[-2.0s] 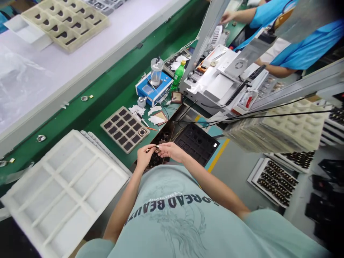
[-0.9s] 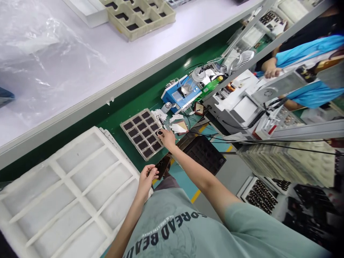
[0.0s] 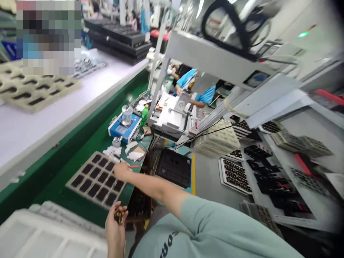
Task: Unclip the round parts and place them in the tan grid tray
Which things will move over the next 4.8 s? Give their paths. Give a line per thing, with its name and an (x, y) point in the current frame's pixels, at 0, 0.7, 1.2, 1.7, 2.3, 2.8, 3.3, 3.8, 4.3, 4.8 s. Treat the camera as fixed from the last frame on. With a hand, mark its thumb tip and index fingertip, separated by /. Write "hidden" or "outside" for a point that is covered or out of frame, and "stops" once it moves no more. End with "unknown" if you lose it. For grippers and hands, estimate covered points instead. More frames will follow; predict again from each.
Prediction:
round gold-rimmed part: (119, 216) hidden hidden hidden hidden hidden hidden hidden (126, 203) (131, 189)
left hand: (118, 204)/(119, 203) (122, 170)/(120, 169) (119, 172)/(120, 173) (124, 178)/(123, 177) (122, 192)/(121, 190) (125, 192)/(124, 188) (133, 198)/(132, 195) (138, 208)/(137, 205) (120, 199)/(122, 200) (128, 191)/(129, 187)
right hand: (119, 173)/(120, 173) (124, 169)/(127, 171) (121, 173)/(124, 175) (121, 177)/(127, 177) (123, 177)/(125, 174) (124, 175)/(126, 172) (127, 178)/(128, 174) (124, 178)/(127, 175) (131, 202)/(126, 197) (132, 191)/(129, 184)

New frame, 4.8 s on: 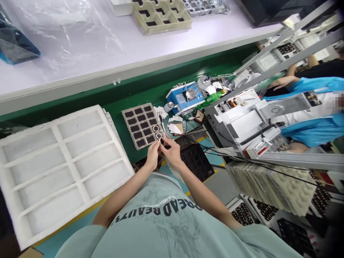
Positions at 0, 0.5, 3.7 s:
round gold-rimmed part: (161, 142) (154, 125) hidden
left hand: (160, 141)/(161, 139) (131, 166)/(133, 165) unknown
right hand: (161, 143)/(161, 137) (153, 125)/(155, 125) unknown

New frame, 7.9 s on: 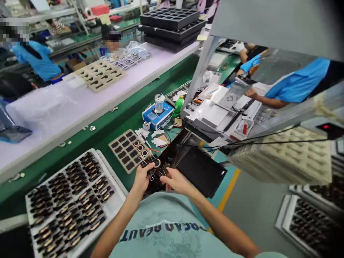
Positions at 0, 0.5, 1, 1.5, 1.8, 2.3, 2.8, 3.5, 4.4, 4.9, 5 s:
round gold-rimmed part: (156, 163) (153, 168) (141, 175) (153, 185) (155, 188) (155, 199) (156, 174) (187, 145) (128, 141) (132, 139) (133, 140)
round gold-rimmed part: (156, 163) (152, 168) (140, 175) (152, 186) (154, 188) (153, 199) (153, 173) (169, 150) (111, 183) (101, 187) (102, 187)
black binder clips: (149, 165) (147, 173) (132, 173) (145, 181) (147, 182) (153, 188) hidden hidden hidden hidden hidden
left hand: (152, 164)/(149, 161) (152, 169)/(150, 169) (140, 176)/(136, 173) (152, 187)/(148, 177) (154, 189)/(151, 177) (154, 201)/(154, 189) (162, 175)/(159, 172) (171, 148)/(168, 149) (123, 177)/(127, 179) (114, 182)/(120, 184) (114, 182)/(120, 184)
right hand: (156, 179)/(158, 177) (149, 190)/(154, 199) (152, 186)/(155, 180) (151, 175)/(149, 175) (154, 172)/(153, 170) (152, 178)/(153, 182) (159, 181)/(155, 173) (187, 144)/(185, 143) (127, 143)/(129, 143) (131, 141)/(133, 141) (131, 141)/(133, 141)

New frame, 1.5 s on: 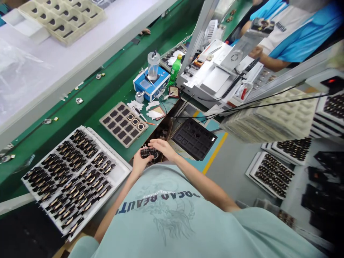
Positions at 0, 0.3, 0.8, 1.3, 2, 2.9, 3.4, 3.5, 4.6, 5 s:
round gold-rimmed part: (154, 154) (156, 157) (156, 166) (155, 145) (185, 114) (122, 115) (127, 113) (127, 114) hidden hidden
round gold-rimmed part: (154, 154) (157, 157) (155, 166) (153, 142) (169, 119) (104, 156) (92, 161) (93, 161) (99, 129) (109, 121)
black binder clips: (146, 152) (148, 152) (154, 157) hidden hidden hidden hidden hidden hidden hidden
left hand: (153, 157)/(148, 148) (155, 158)/(151, 148) (156, 168)/(155, 158) (162, 145)/(159, 143) (168, 119)/(165, 120) (123, 151)/(127, 152) (114, 156)/(120, 157) (114, 156)/(121, 157) (106, 130)/(117, 128) (106, 130)/(118, 128)
right hand: (152, 145)/(149, 146) (155, 142)/(153, 141) (153, 148)/(154, 152) (159, 151)/(154, 144) (186, 112)/(183, 112) (120, 118)/(122, 117) (125, 116)/(126, 115) (125, 116)/(126, 115) (118, 136)/(110, 130) (122, 127)/(118, 124)

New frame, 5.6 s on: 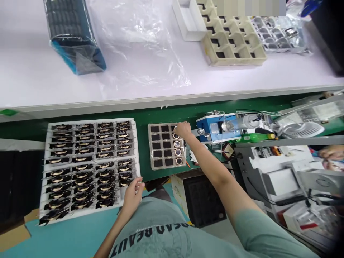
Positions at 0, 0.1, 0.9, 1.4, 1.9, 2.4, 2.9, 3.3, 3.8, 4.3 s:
round gold-rimmed part: hidden hidden hidden hidden (210, 184) (210, 182) (203, 179) (207, 189) (190, 191) (202, 211)
round gold-rimmed part: hidden hidden hidden hidden (210, 184) (210, 182) (203, 179) (207, 189) (190, 191) (202, 211)
black binder clips: hidden hidden hidden hidden (203, 184) (206, 188) (195, 182) (200, 184) (188, 188) (198, 200)
left hand: (144, 183)/(143, 179) (142, 184)/(141, 180) (124, 199)/(124, 191) (126, 187)/(128, 187) (217, 198)/(205, 185) (220, 200)/(206, 186) (210, 190)/(200, 180) (209, 191)/(201, 182) (194, 200)/(189, 183) (200, 214)/(198, 193)
right hand: (176, 130)/(178, 130) (175, 130)/(178, 130) (176, 129)/(178, 129) (177, 175)/(175, 175) (215, 189)/(196, 184) (215, 197)/(205, 195) (199, 213)/(195, 200) (190, 209)/(190, 218) (197, 192)/(191, 183) (211, 199)/(203, 187)

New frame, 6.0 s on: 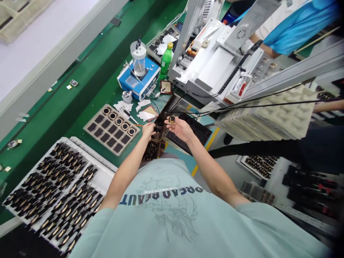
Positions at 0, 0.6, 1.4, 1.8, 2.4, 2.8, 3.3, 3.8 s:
round gold-rimmed part: (171, 120) (129, 142) (127, 146) (126, 145) (127, 145) (129, 146) (124, 150) (117, 152)
round gold-rimmed part: hidden (125, 177) (114, 182) (116, 175) (124, 150) (118, 167) (117, 170) (119, 158)
left hand: (157, 124)/(155, 123) (125, 170)/(127, 170) (111, 179)/(114, 176) (112, 173)/(115, 170) (128, 152)/(126, 146) (120, 164)/(119, 160) (114, 168)/(115, 163) (115, 160)/(118, 158)
right hand: (175, 117)/(168, 120) (128, 150)/(127, 142) (127, 148)/(128, 146) (125, 147)/(128, 144) (128, 147)/(130, 143) (127, 148)/(131, 144) (125, 152)/(127, 147) (118, 157)/(120, 152)

